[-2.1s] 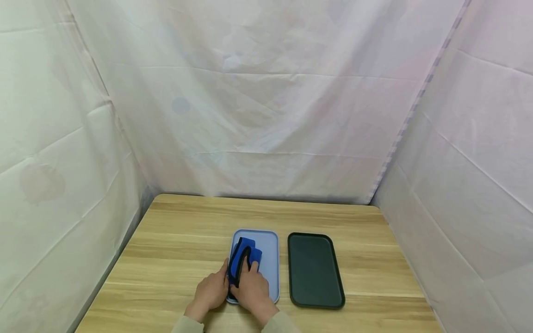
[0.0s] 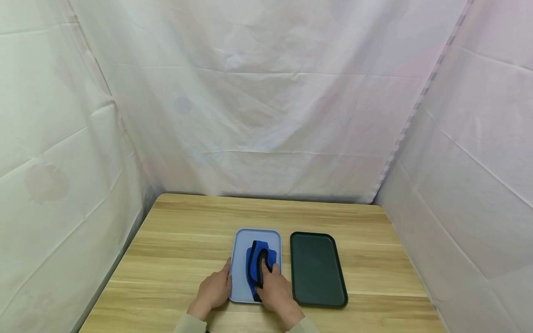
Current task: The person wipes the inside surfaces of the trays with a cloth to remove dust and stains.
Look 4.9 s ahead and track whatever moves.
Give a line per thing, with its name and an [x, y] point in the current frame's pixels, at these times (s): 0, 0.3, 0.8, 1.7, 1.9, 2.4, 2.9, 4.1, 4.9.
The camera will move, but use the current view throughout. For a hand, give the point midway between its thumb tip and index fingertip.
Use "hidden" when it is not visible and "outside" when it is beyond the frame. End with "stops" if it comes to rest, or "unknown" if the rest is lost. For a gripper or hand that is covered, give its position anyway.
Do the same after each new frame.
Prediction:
blue cloth with black trim: [261, 265] [262, 265] [263, 264] [263, 256] [264, 254] [264, 251] [264, 249] [260, 246] [253, 246]
right hand: [257, 276] [259, 276] [259, 273] [261, 264] [261, 262] [262, 259] [262, 256] [255, 253] [249, 253]

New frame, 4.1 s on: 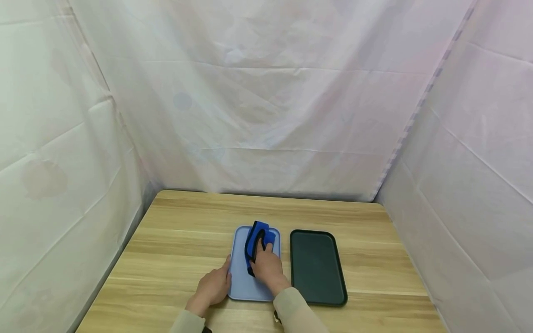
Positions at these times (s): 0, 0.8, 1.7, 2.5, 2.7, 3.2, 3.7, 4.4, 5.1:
blue cloth with black trim: [259, 244] [253, 244] [249, 246] [247, 250] [247, 252] [246, 255] [246, 257] [249, 257] [254, 256]
right hand: [254, 251] [248, 251] [242, 253] [242, 258] [241, 260] [241, 263] [240, 266] [245, 264] [251, 265]

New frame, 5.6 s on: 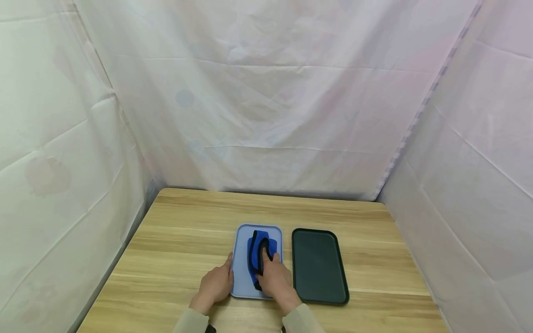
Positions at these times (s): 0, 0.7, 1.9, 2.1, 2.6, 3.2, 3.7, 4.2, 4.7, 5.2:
blue cloth with black trim: [261, 255] [265, 253] [267, 245] [267, 244] [262, 243] [255, 245] [251, 246] [249, 249] [249, 253] [249, 256]
right hand: [259, 263] [263, 260] [264, 251] [263, 250] [257, 250] [249, 252] [245, 253] [245, 257] [244, 261] [243, 264]

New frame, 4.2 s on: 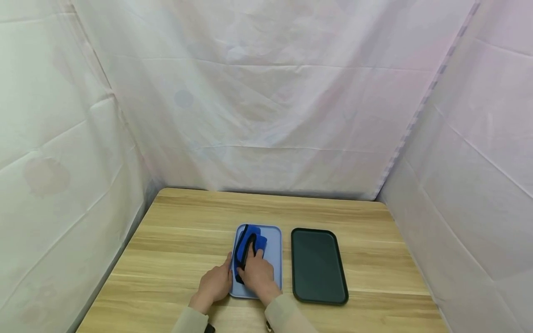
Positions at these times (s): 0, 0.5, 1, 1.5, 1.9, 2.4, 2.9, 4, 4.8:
blue cloth with black trim: [248, 249] [248, 253] [248, 256] [247, 258] [249, 259] [256, 256] [287, 250] [316, 248] [314, 247]
left hand: [231, 264] [230, 264] [230, 265] [230, 265] [229, 264] [228, 262] [266, 268] [295, 280] [293, 282]
right hand: [244, 257] [243, 261] [242, 264] [242, 267] [245, 265] [256, 259] [289, 252] [312, 251] [308, 250]

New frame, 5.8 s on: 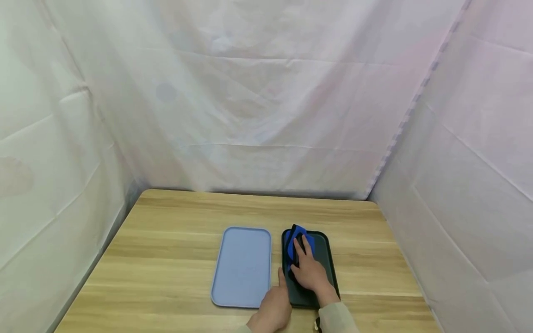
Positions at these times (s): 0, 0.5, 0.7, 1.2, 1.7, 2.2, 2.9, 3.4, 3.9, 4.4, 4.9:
blue cloth with black trim: [299, 249] [299, 250] [298, 252] [298, 257] [298, 262] [299, 264] [302, 267] [308, 268] [312, 268] [313, 265] [313, 260]
right hand: [293, 253] [291, 255] [291, 258] [291, 263] [292, 269] [294, 272] [301, 275] [307, 276] [311, 275] [312, 271] [312, 265]

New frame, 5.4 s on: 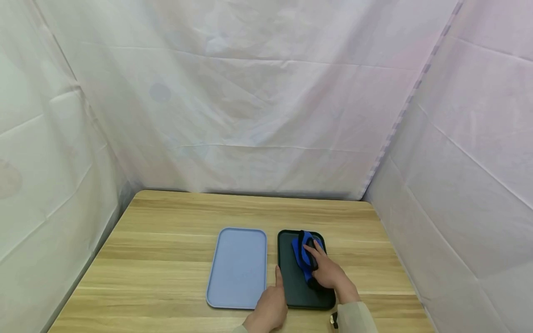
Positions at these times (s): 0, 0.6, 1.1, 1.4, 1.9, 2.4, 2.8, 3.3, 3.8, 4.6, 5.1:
blue cloth with black trim: [307, 255] [308, 252] [306, 251] [303, 251] [298, 251] [295, 251] [295, 252] [294, 255] [295, 259] [296, 265] [299, 267]
right hand: [309, 261] [305, 257] [299, 256] [296, 256] [291, 256] [289, 256] [290, 258] [290, 261] [290, 266] [294, 272] [299, 274]

